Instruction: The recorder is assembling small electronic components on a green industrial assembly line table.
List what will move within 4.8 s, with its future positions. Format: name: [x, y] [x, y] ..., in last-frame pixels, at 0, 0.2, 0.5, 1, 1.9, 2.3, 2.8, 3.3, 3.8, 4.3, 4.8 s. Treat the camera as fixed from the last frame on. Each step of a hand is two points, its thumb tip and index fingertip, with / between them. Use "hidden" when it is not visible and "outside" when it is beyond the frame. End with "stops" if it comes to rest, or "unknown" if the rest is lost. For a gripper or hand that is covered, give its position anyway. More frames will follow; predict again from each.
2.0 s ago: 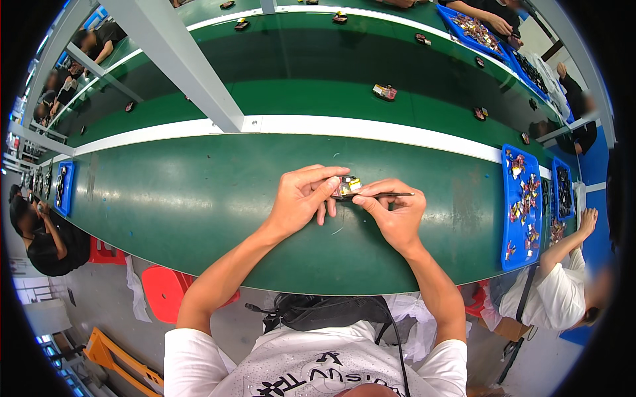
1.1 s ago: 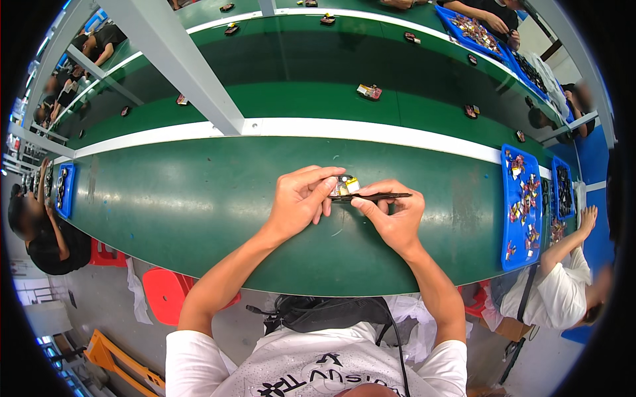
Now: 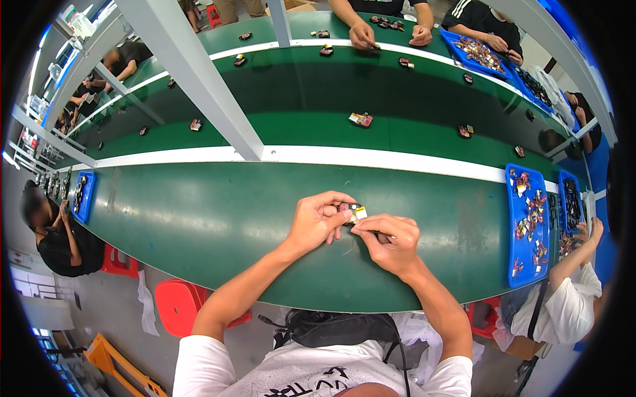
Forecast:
black tweezers: [376, 232] [380, 224] [383, 210] [379, 213] [372, 214] [374, 211] [388, 205] [389, 206] [388, 209] stops
small black electronic module with battery: [354, 213] [353, 206] [304, 114] [273, 116] stops
small black electronic module with battery: [361, 119] [361, 119] [361, 119] [356, 119] [343, 121] [344, 188] [340, 198] [341, 199] [344, 196] [353, 201] [351, 196]
left hand: [348, 213]/[354, 203] [348, 203]/[352, 195] [306, 115]/[301, 110] [350, 118]/[338, 127] [328, 115]/[324, 115] [331, 173]/[331, 171] [339, 186]/[344, 177] [344, 190]/[347, 183] [344, 193]/[347, 185] [347, 200]/[351, 192] [346, 199]/[349, 192]
right hand: [360, 228]/[361, 228] [361, 222]/[365, 221] [368, 209]/[374, 204] [366, 210]/[373, 208] [359, 214]/[364, 212] [358, 214]/[363, 209] [370, 209]/[375, 203] stops

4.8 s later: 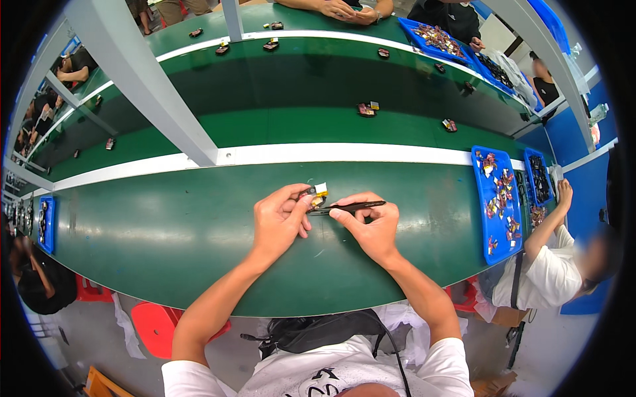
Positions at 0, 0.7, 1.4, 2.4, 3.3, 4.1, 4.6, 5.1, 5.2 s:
small black electronic module with battery: [316, 198] [316, 197] [317, 199] [322, 204] stops
left hand: [309, 198]/[311, 189] [308, 197]/[309, 187] [309, 199]/[310, 189] [313, 203]/[317, 195] [313, 202]/[320, 195] [317, 204]/[323, 193] [315, 205]/[322, 195] [316, 211]/[322, 190] [315, 211]/[322, 192]

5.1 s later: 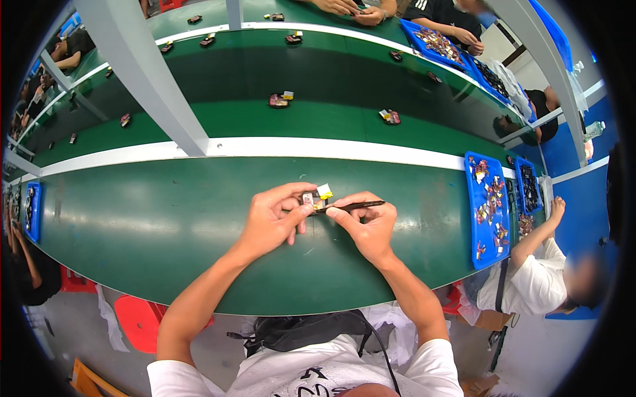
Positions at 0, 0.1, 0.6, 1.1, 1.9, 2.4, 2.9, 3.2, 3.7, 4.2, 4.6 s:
black tweezers: [350, 206] [351, 207] [354, 206] [353, 206] [346, 211] [350, 215] [343, 224] [341, 227] [344, 229] [341, 226] [335, 211]
small black electronic module with battery: [315, 199] [316, 199] [320, 205] [319, 205] [315, 199] [317, 201] [314, 206] [312, 207] [308, 208] [311, 209] [266, 108]
left hand: [308, 208]/[314, 187] [307, 208]/[315, 188] [308, 206]/[318, 191] [308, 206]/[316, 190] [305, 201]/[311, 183] [307, 202]/[314, 186] [307, 206]/[310, 193] [306, 203]/[307, 194] [304, 204]/[306, 197] [304, 203]/[306, 195] [265, 106]/[263, 102]
right hand: [331, 211]/[337, 206] [332, 208]/[336, 202] [333, 209]/[337, 204] [333, 210]/[337, 203] [328, 213]/[334, 205] [330, 214]/[335, 210] [325, 222]/[327, 221] [321, 222]/[325, 222] [322, 226]/[324, 224] [322, 221]/[324, 220] [322, 209]/[328, 207]

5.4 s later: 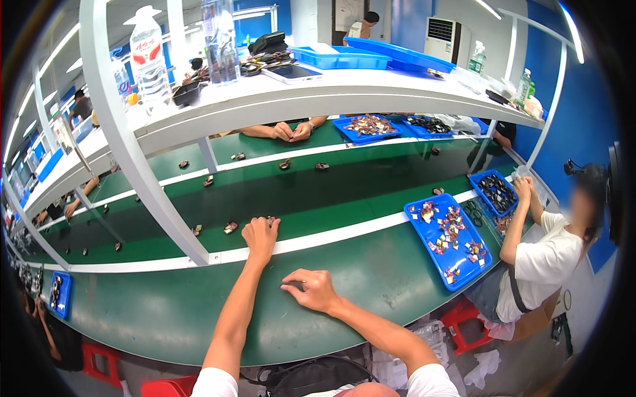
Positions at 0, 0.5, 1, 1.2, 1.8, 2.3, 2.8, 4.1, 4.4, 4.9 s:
black tweezers: [295, 285] [293, 286] [299, 278] [304, 271] [307, 276] [306, 277] [307, 275] [309, 279] stops
small black electronic module with battery: [270, 220] [267, 219] [265, 234] [269, 263] [267, 276] [266, 273] [265, 273] [267, 271] [264, 269] [261, 272]
left hand: [277, 220]/[265, 225] [270, 224]/[262, 229] [264, 230]/[259, 229] [270, 261]/[270, 258] [280, 280]/[281, 277] [278, 280]/[280, 274] [280, 280]/[281, 275] stops

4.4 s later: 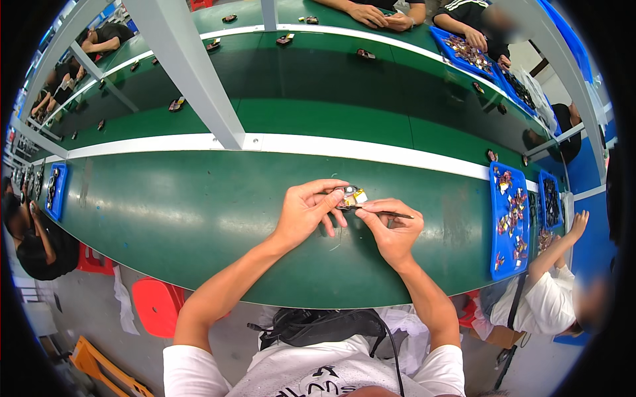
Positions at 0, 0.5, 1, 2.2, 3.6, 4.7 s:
black tweezers: [380, 211] [380, 214] [376, 216] [383, 224] [357, 205] [365, 200]
small black electronic module with battery: [352, 198] [354, 201] [350, 204] [356, 202] [305, 119] [293, 100]
left hand: [339, 192]/[348, 185] [339, 192]/[349, 189] [337, 195]/[345, 189] [349, 201]/[351, 194] [307, 120]/[306, 116] [287, 101]/[284, 90]
right hand: [360, 210]/[366, 207] [361, 212]/[366, 209] [357, 215]/[364, 210] [361, 217]/[364, 218] [344, 203]/[350, 198] [351, 197]/[358, 194]

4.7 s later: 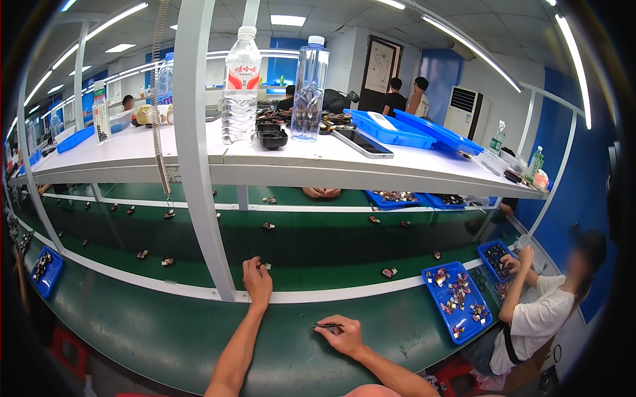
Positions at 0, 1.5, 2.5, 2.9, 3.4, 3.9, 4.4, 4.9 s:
black tweezers: [328, 327] [318, 332] [321, 330] [323, 325] [329, 321] [339, 319] [339, 319] [334, 323]
small black electronic module with battery: [264, 266] [226, 265] [226, 265] [226, 265] [226, 265] [226, 265] [226, 265] hidden
small black electronic module with battery: [389, 272] [389, 272] [353, 277] [298, 299] [296, 313] [306, 313] [313, 316] [314, 316]
left hand: [262, 267]/[259, 260] [312, 272]/[313, 271] [333, 274]/[331, 272] [285, 294]/[284, 295] [288, 309]/[287, 310] [299, 315]/[299, 315] [308, 321]/[307, 317] [309, 322]/[307, 318]

